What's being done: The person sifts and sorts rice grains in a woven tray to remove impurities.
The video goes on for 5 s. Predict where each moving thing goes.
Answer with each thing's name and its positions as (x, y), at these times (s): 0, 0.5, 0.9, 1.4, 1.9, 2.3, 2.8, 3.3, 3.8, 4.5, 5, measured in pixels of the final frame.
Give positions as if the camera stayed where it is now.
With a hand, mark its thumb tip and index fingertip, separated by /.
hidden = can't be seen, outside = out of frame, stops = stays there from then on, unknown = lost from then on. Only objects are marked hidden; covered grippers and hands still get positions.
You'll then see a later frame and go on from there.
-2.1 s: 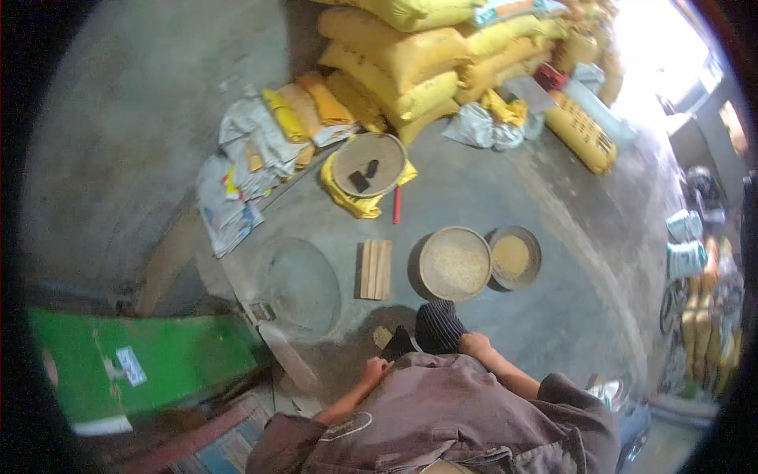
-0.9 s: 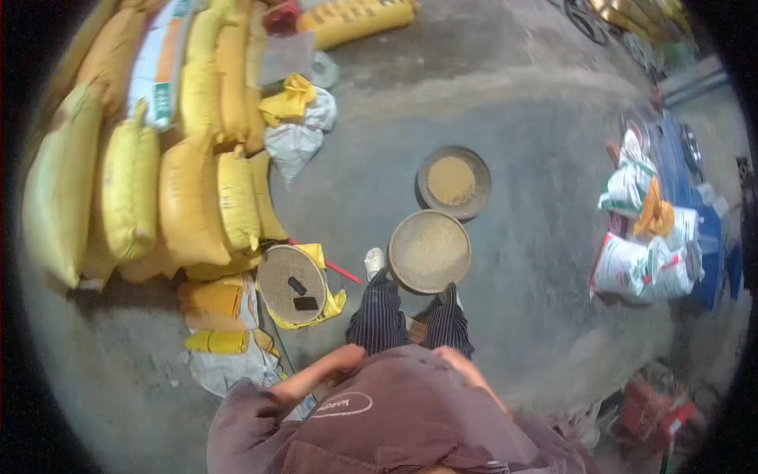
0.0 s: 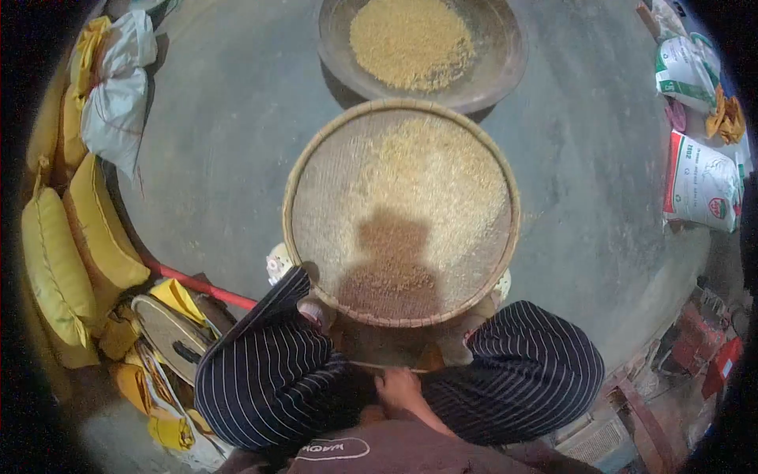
left hand: (384, 416)/(389, 411) (386, 401)/(385, 393) outside/(383, 467) (222, 390)/(207, 396) (225, 383)/(209, 388) outside/(193, 467) unknown
right hand: (374, 377)/(386, 375) (368, 371)/(378, 367) (373, 368)/(378, 360) (375, 378)/(372, 368) (366, 378)/(369, 371) (365, 377)/(368, 372) (369, 378)/(373, 369) (370, 379)/(368, 366) (369, 379)/(369, 364) (362, 381)/(365, 373) (357, 382)/(357, 371)

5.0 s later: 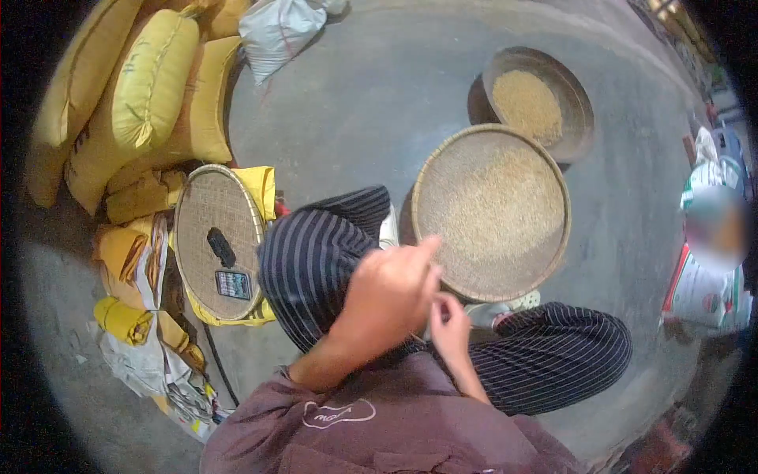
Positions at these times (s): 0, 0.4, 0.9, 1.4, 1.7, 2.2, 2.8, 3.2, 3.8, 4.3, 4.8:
round woven bamboo sieve tray with rice: (490, 213) (490, 213) (490, 213) (490, 213) (495, 215) (489, 217) (489, 224) (486, 230) (497, 221) (497, 224) (492, 243)
left hand: (429, 276)/(434, 246) (471, 248)/(472, 223) (447, 267)/(446, 248) (443, 262)/(435, 239) (447, 165)/(432, 146) (438, 158)/(433, 152) (436, 172)/(432, 163) (426, 168)/(417, 164) (429, 160)/(423, 156) (439, 159)/(430, 152) (442, 179)/(435, 175)
right hand: (434, 305)/(436, 296) (477, 307)/(494, 281) (436, 327)/(452, 297) (450, 297)/(459, 282) (557, 263)/(566, 266) (539, 267)/(541, 277) (556, 257)/(557, 271) (563, 247)/(558, 260) (576, 252)/(571, 265) (572, 251)/(565, 265) (554, 271)/(555, 284)

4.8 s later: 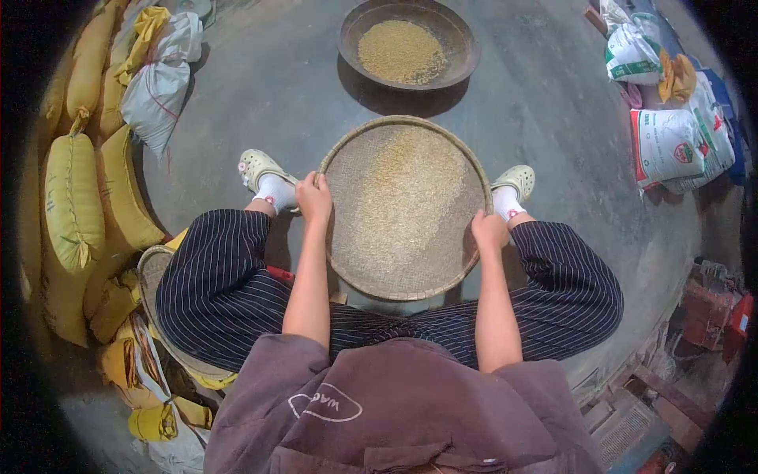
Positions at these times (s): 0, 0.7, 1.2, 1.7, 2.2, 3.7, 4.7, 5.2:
round woven bamboo sieve tray with rice: (404, 209) (402, 177) (404, 157) stops
left hand: (319, 175)/(313, 173) (319, 154)/(314, 148) (315, 152)/(301, 145) (222, 335)/(200, 337) (266, 394)/(256, 399) (397, 98)/(397, 87) (383, 97)/(382, 95) (368, 89)/(372, 97)
right hand: (479, 211)/(488, 223) (479, 162)/(486, 174) (530, 169)/(550, 159) (525, 350)/(534, 361) (508, 377)/(514, 381) (470, 144)/(474, 136) (462, 140)/(466, 131) (457, 136)/(462, 127)

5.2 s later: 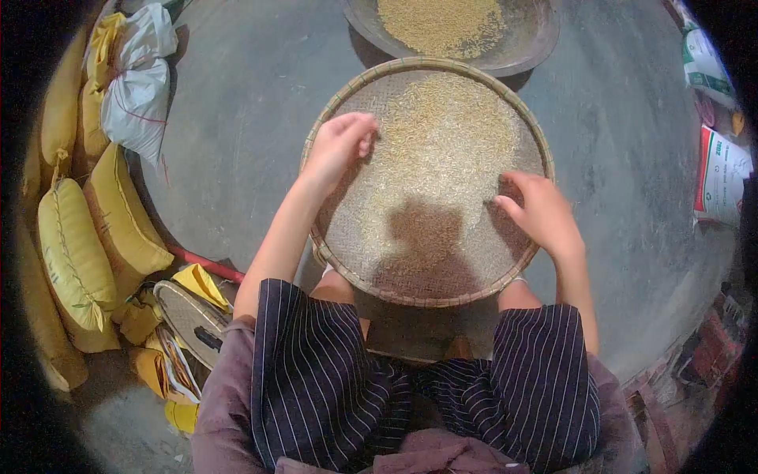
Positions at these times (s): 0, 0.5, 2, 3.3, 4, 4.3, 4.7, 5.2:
left hand: (363, 119)/(371, 129) (400, 126)/(394, 116) (360, 152)/(365, 172) (327, 142)/(344, 154) (330, 145)/(346, 149) (333, 90)/(353, 96) (388, 16)/outside (365, 141)/(365, 131)
right hand: (500, 199)/(510, 177) (497, 203)/(507, 178) (520, 146)/(525, 123) (458, 186)/(454, 136) (424, 269)/(399, 239) (443, 222)/(435, 182) (464, 187)/(472, 146) (416, 278)/(389, 249)

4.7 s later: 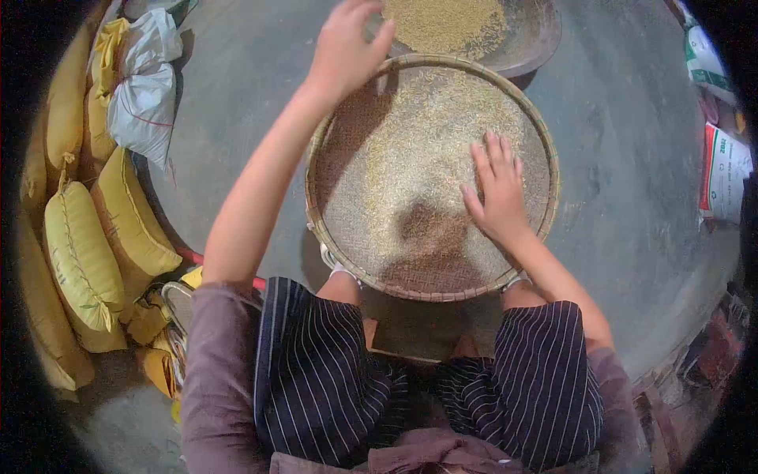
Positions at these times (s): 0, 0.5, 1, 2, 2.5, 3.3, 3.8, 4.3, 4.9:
left hand: (388, 20)/(384, 3) (370, 142)/(370, 132) (375, 158)/(376, 146) (369, 162)/(370, 148) (368, 159)/(366, 150) (361, 154)/(362, 156) (387, 7)/outside (330, 92)/(324, 88) (320, 148)/(313, 135)
right hand: (468, 186)/(475, 144) (423, 276)/(396, 248) (468, 183)/(480, 141) (475, 180)/(482, 143) (476, 180)/(482, 144) (476, 179)/(482, 143) (477, 179)/(483, 142) (421, 258)/(402, 221) (435, 149)/(436, 103)

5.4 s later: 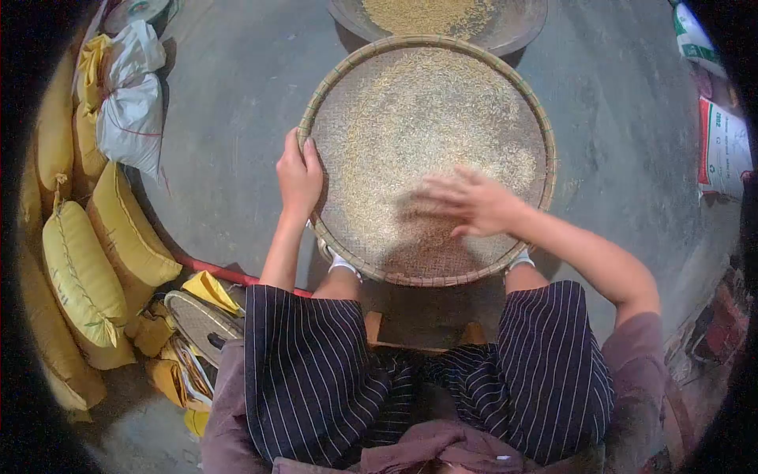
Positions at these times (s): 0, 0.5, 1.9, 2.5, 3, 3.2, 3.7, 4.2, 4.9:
round woven bamboo sieve tray with rice: (425, 161) (426, 161) (427, 160) (425, 161) (424, 160) (423, 161) (420, 152) (426, 145) (403, 159)
left hand: (306, 139)/(299, 127) (308, 138)/(302, 128) (309, 140)/(305, 131) (307, 161)/(298, 148) (306, 185)/(300, 183) (304, 184)/(303, 188) (283, 145)/(286, 157) (277, 144)/(280, 156) (264, 143)/(270, 156)
right hand: (450, 239)/(419, 205) (390, 220)/(372, 173) (407, 177)/(394, 126) (460, 193)/(452, 152) (536, 138)/(546, 145) (549, 130)/(561, 144) (554, 146)/(561, 169) (561, 138)/(563, 167) (531, 155)/(543, 185)

